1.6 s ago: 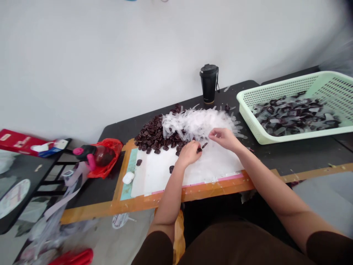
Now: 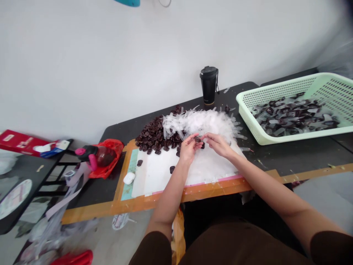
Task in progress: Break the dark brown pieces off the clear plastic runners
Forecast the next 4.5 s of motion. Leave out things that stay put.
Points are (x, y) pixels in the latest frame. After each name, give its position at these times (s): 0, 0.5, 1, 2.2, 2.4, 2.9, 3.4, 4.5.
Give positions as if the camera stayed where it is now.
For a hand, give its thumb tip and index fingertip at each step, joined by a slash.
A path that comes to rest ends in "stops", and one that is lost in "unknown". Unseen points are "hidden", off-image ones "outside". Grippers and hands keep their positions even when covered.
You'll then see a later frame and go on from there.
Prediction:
left hand: (197, 139)/(198, 134) (199, 136)/(197, 135) (200, 137)/(198, 136) (201, 137)/(201, 137) (203, 139)/(201, 137) (202, 139)/(202, 137) (202, 142)/(203, 142) (203, 139)/(200, 136)

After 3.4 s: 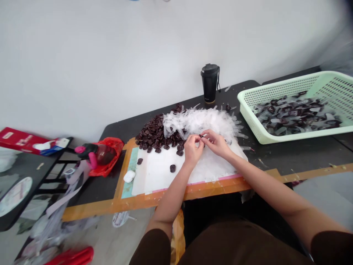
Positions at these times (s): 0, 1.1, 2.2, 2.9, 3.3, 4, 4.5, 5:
left hand: (203, 141)/(203, 141) (204, 138)/(200, 135) (207, 142)/(204, 135) (205, 140)/(203, 135) (202, 137)/(203, 138) (201, 139)/(200, 139) (199, 135)/(199, 143) (196, 134)/(197, 142)
right hand: (203, 139)/(201, 136) (205, 135)/(204, 136) (208, 138)/(209, 139) (207, 136)/(209, 139) (205, 136)/(206, 137) (203, 143)/(200, 138) stops

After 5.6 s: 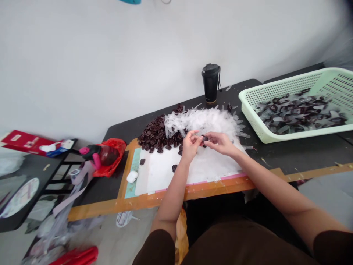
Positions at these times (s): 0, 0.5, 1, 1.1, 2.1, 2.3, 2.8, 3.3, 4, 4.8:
dark brown piece: (205, 145) (205, 145) (205, 145) (205, 145) (205, 145) (205, 145) (204, 144) (196, 137) (200, 136) (201, 136)
left hand: (204, 137)/(200, 133) (205, 137)/(196, 134) (205, 139)/(199, 133) (205, 138)/(199, 133) (206, 138)/(200, 133) (201, 135)/(196, 133) (207, 147)/(206, 143) (200, 137)/(196, 137) (200, 135)/(197, 135) (200, 135)/(200, 133)
right hand: (204, 144)/(202, 139) (210, 143)/(204, 140) (206, 142)/(206, 142) (206, 142)/(207, 143) (205, 143)/(208, 144) (215, 135)/(212, 133) (211, 140)/(208, 141) (212, 147)/(208, 147) (210, 135)/(208, 133) (215, 130)/(218, 128)

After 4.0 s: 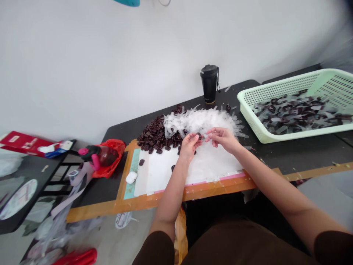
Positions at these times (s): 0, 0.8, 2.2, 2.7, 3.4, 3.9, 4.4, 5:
right hand: (209, 135)/(207, 134) (214, 130)/(216, 129) (208, 141)/(204, 138) (207, 140)/(203, 138) (206, 140)/(205, 141) stops

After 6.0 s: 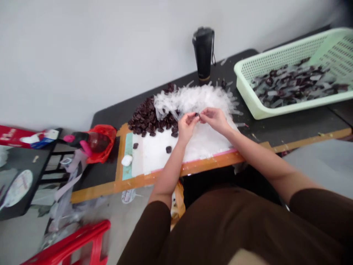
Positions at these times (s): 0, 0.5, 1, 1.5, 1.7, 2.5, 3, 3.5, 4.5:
clear plastic strip: (199, 116) (200, 117) (197, 117) (197, 116) (197, 117) (199, 118) (198, 117) (195, 118) (193, 120)
left hand: (200, 119)/(196, 116) (199, 118)/(198, 116) (196, 117)/(195, 119) (196, 118)/(194, 114) (196, 119)/(192, 116) (199, 120)/(198, 114) (198, 120)/(196, 114) (194, 117)/(196, 119) (193, 116)/(192, 127)
right hand: (198, 117)/(201, 118) (199, 116)/(199, 111) (197, 120)/(198, 117) (199, 117)/(199, 116) (199, 116)/(199, 117) (200, 117)/(203, 120) (199, 114)/(201, 119) (197, 117)/(198, 117) (196, 126)/(198, 127)

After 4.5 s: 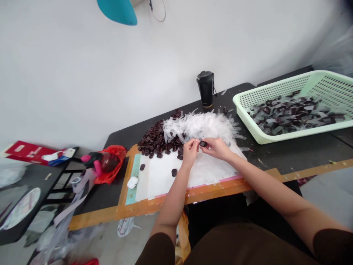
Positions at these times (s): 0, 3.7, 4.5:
dark brown piece: (174, 172) (175, 173) (195, 137)
left hand: (200, 140)/(198, 149) (174, 177)/(177, 168) (196, 134)/(197, 133)
right hand: (202, 148)/(204, 149) (249, 185)/(253, 188) (206, 134)/(208, 132)

